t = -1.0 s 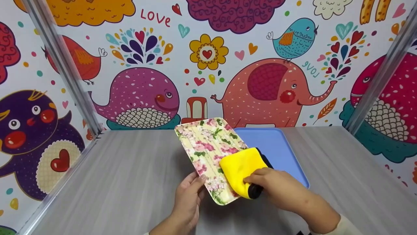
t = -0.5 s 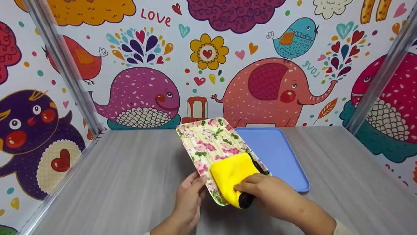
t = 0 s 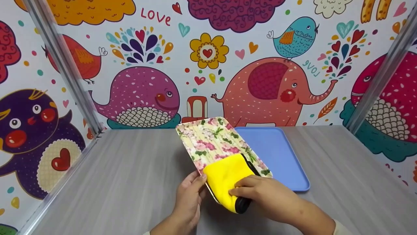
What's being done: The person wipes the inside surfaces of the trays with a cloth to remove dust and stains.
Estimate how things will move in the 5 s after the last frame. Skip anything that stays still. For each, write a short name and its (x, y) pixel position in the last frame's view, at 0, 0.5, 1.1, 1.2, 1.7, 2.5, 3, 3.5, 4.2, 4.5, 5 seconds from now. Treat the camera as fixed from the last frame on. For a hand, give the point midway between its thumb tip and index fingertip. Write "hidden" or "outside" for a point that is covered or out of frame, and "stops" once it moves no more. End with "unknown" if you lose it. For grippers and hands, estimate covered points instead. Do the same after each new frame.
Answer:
floral patterned tray: (223, 158) (223, 159) (226, 160) (227, 161) (233, 164) (243, 170) (243, 170) (232, 162) (212, 154) (206, 153) (206, 158)
yellow cloth with black edge: (230, 181) (242, 176) (245, 168) (244, 166) (238, 155) (237, 144) (229, 144) (222, 153) (215, 165) (219, 169) (245, 166)
left hand: (205, 174) (205, 174) (207, 176) (208, 176) (213, 178) (221, 183) (222, 183) (211, 174) (191, 165) (181, 163) (179, 163)
right hand: (239, 203) (253, 197) (256, 184) (254, 182) (250, 170) (244, 159) (233, 159) (228, 171) (224, 182) (231, 174) (258, 161)

